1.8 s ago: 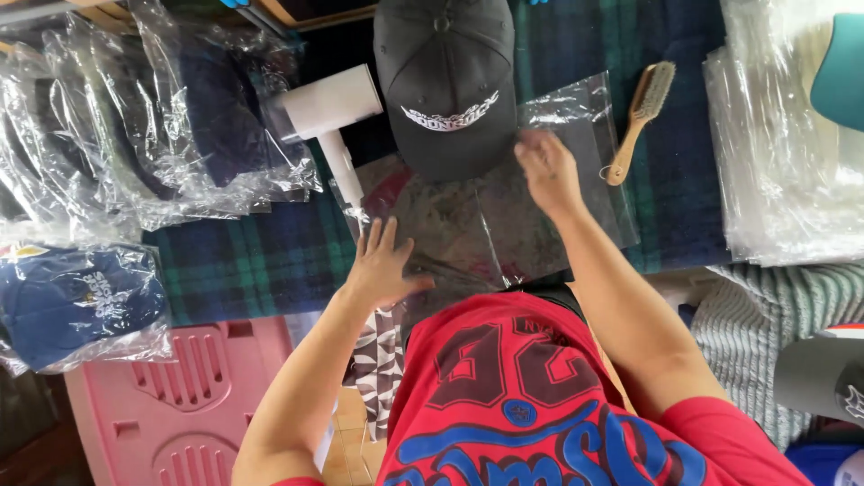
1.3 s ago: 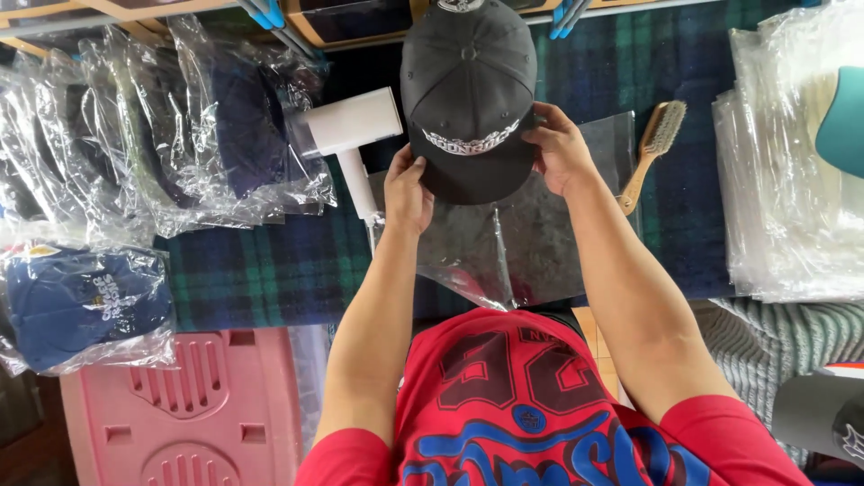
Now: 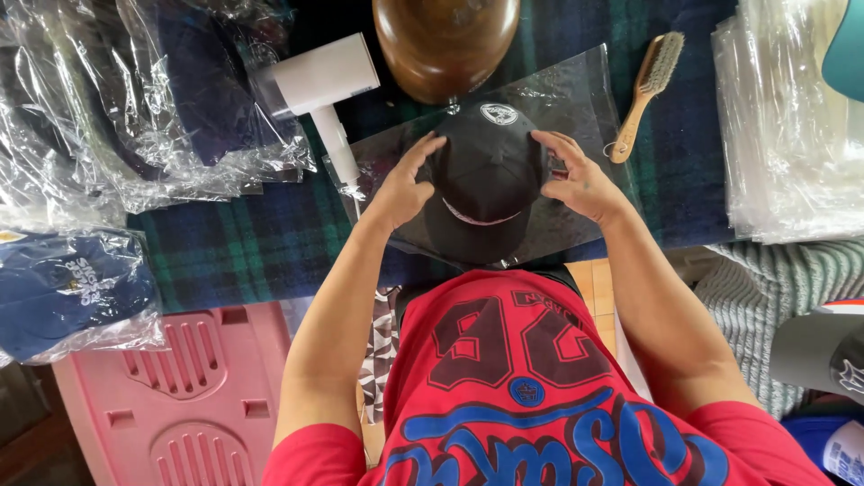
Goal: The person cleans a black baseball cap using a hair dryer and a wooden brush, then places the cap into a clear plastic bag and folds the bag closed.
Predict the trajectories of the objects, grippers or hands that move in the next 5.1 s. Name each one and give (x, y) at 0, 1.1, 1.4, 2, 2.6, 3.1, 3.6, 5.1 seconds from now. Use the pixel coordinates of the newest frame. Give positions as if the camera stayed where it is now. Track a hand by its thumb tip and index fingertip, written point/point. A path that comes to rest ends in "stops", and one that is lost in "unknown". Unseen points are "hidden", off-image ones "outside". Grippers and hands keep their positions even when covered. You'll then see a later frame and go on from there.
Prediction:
black baseball cap with white lettering: (486, 178) (481, 207) (496, 195) (489, 184) stops
left hand: (423, 190)/(444, 141) (434, 167)/(446, 162) (437, 141)/(445, 140) (438, 131)/(439, 125) (431, 124)/(437, 129) (428, 135)/(433, 137) (505, 142)/(498, 126) (444, 129)/(446, 115)
right hand: (550, 192)/(535, 134) (529, 171)/(520, 165) (547, 130)/(532, 132) (462, 148)/(476, 142) (487, 127)/(489, 127) (555, 153)/(548, 136) (531, 138)/(530, 123) (513, 146)/(507, 128)

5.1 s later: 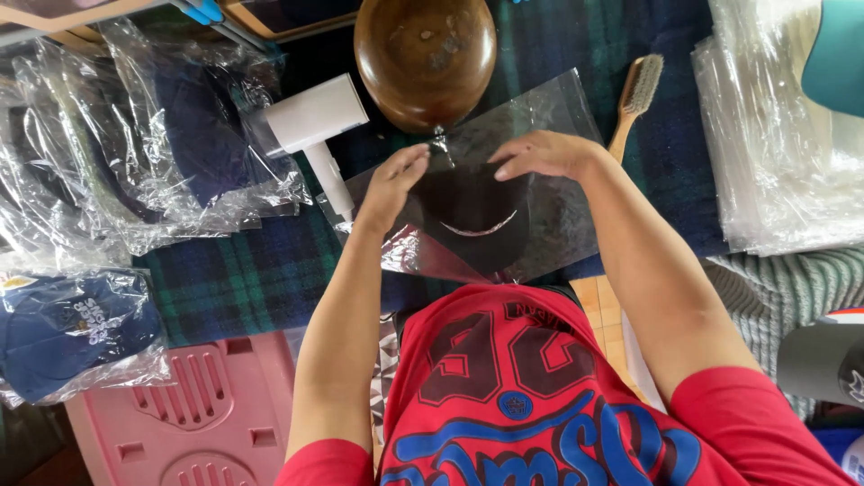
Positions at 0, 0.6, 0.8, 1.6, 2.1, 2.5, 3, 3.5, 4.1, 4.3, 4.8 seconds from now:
black baseball cap with white lettering: (473, 213) (478, 222) (482, 219) (694, 132) (689, 140) (650, 166) (592, 199) (590, 208) (522, 216) (522, 219) (501, 206)
clear plastic bag: (473, 186) (473, 186) (473, 186) (473, 186) (481, 193) (472, 192) (466, 194) (464, 200) (487, 196) (495, 195) (479, 195)
left hand: (429, 162)/(431, 147) (418, 203)/(431, 168) (432, 200)/(434, 179) (505, 208)/(505, 209) (574, 160)/(581, 161) (573, 179)/(575, 183) (567, 201)/(581, 206) (579, 218)/(593, 220) (632, 271)/(638, 271) (623, 281)/(626, 279) (429, 228)/(388, 216)
right hand: (497, 176)/(492, 157) (474, 197)/(478, 193) (487, 189)/(488, 183) (720, 143)/(723, 130) (713, 155)/(708, 150) (659, 163)/(651, 152) (622, 220)/(613, 200) (617, 233)/(607, 216) (555, 241)/(530, 245) (537, 235)/(516, 256) (527, 240)/(518, 239)

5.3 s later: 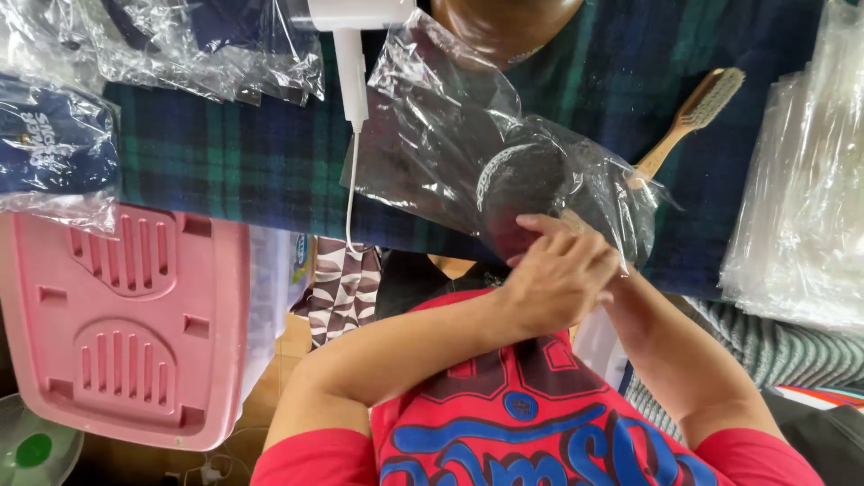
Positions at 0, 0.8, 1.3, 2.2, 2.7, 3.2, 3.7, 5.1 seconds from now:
black baseball cap with white lettering: (506, 186) (486, 178) (484, 169) (461, 162) (477, 171) (466, 157) (473, 157) (489, 184)
clear plastic bag: (499, 159) (503, 170) (509, 170) (506, 160) (510, 165) (522, 162) (539, 160) (557, 198)
left hand: (616, 297)/(612, 251) (606, 272)/(626, 256) (491, 259)/(489, 258) (510, 275)/(495, 278) (601, 260)/(605, 254) (560, 231)/(563, 204) (394, 212)/(390, 195) (588, 131)/(587, 128)
right hand: (529, 230)/(515, 237) (521, 229)/(533, 218) (501, 219)/(490, 202) (484, 204)/(478, 184) (513, 206)/(510, 195) (488, 205)/(475, 184) (498, 192)/(491, 170) (627, 272)/(625, 269)

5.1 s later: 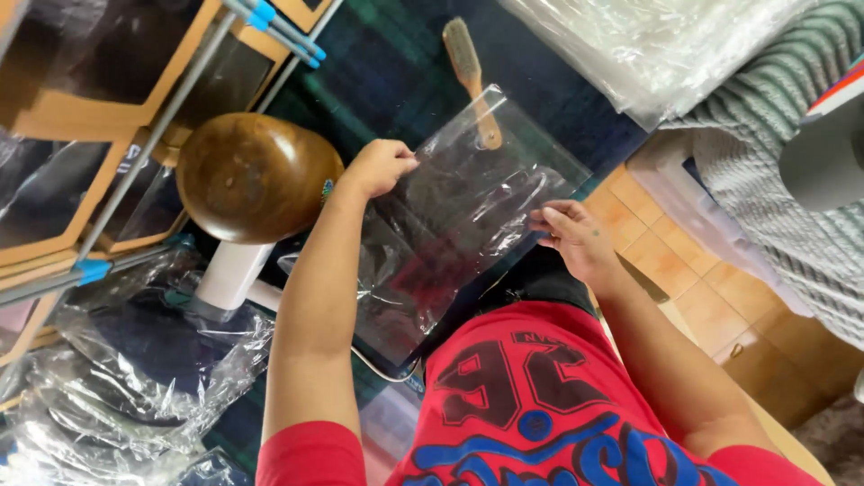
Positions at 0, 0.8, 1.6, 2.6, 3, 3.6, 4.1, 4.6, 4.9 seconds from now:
black baseball cap with white lettering: (402, 270) (418, 253) (421, 235) (421, 226) (424, 231) (428, 207) (476, 222) (481, 240) (480, 254)
clear plastic bag: (452, 223) (467, 184) (470, 176) (459, 177) (463, 176) (453, 143) (461, 155) (459, 172) (457, 183)
left hand: (419, 165)/(418, 162) (392, 144)/(391, 149) (444, 40)/(455, 40) (459, 42)/(458, 23) (440, 43)/(434, 25) (387, 125)/(381, 127) (379, 176)/(391, 184) (382, 202)/(367, 191) (380, 225)/(383, 212)
right hand: (549, 211)/(550, 205) (552, 206)/(550, 201) (605, 157)/(602, 151) (475, 88)/(486, 97) (575, 151)/(566, 145) (561, 64)/(561, 65) (552, 97)/(540, 106) (530, 146)/(548, 119) (534, 170)/(521, 145)

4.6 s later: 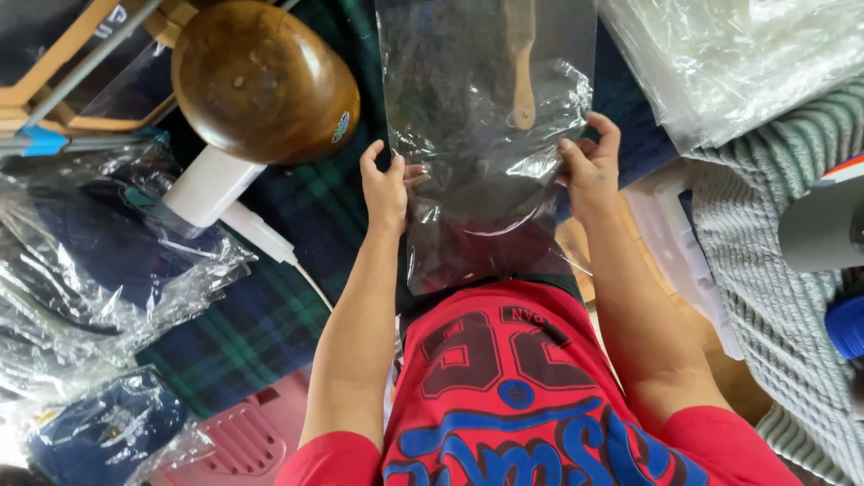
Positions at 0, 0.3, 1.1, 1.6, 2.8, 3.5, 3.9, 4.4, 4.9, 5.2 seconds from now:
black baseball cap with white lettering: (489, 223) (487, 236) (470, 265) (459, 181) (457, 184) (457, 183) (456, 193) (444, 208) (460, 195) (463, 185)
clear plastic bag: (486, 146) (485, 157) (468, 209) (456, 179) (454, 191) (454, 186) (454, 196) (443, 205) (452, 196) (456, 190)
left hand: (397, 155)/(382, 140) (390, 180)/(397, 167) (385, 245)/(391, 233) (377, 165)/(378, 145) (389, 223)/(389, 218) (397, 232)/(394, 227) (394, 247)/(400, 246) (398, 264)/(408, 266) (405, 266)/(413, 265) (430, 268)/(420, 267)
right hand: (566, 139)/(592, 117) (566, 165)/(562, 136) (564, 218)/(557, 196) (528, 136)/(518, 107) (520, 136)/(526, 127) (519, 188)/(528, 163) (472, 153)/(471, 142) (369, 155)/(367, 165) (393, 117)/(402, 107) (533, 208)/(543, 181)

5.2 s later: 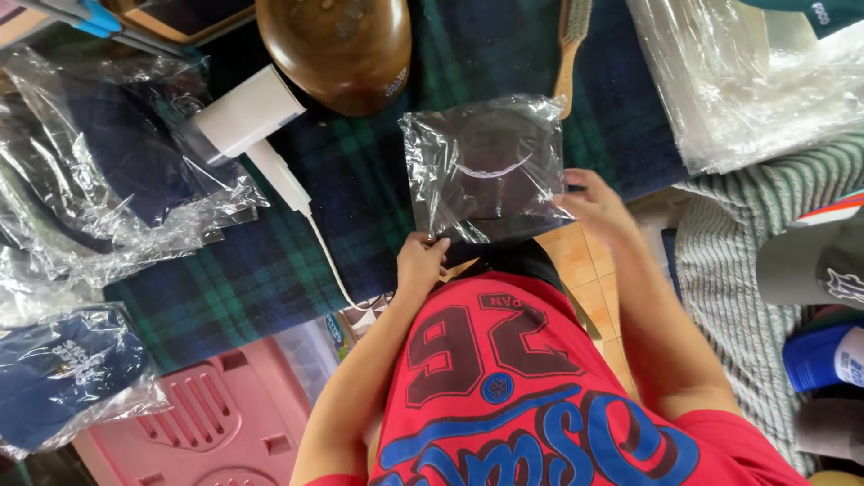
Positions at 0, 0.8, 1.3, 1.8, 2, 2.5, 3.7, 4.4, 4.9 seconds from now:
black baseball cap with white lettering: (495, 165) (491, 168) (501, 179) (517, 171) (516, 170) (514, 163) (478, 182) (485, 182) (462, 215)
clear plastic bag: (487, 169) (484, 171) (494, 180) (511, 172) (512, 169) (514, 163) (478, 180) (483, 180) (462, 212)
left hand: (448, 240)/(435, 240) (425, 241)/(419, 239) (568, 106)/(560, 94) (568, 101)/(558, 87) (560, 81)/(548, 73) (482, 78)/(473, 65) (460, 202)/(405, 170) (488, 201)/(429, 166) (422, 212)/(369, 205)
right hand: (559, 196)/(569, 174) (551, 219)/(563, 182) (560, 200)/(559, 194) (576, 194)/(566, 202) (587, 196)/(574, 206) (585, 144)/(590, 134) (515, 174)/(543, 133) (501, 182)/(540, 135) (484, 183)/(507, 154)

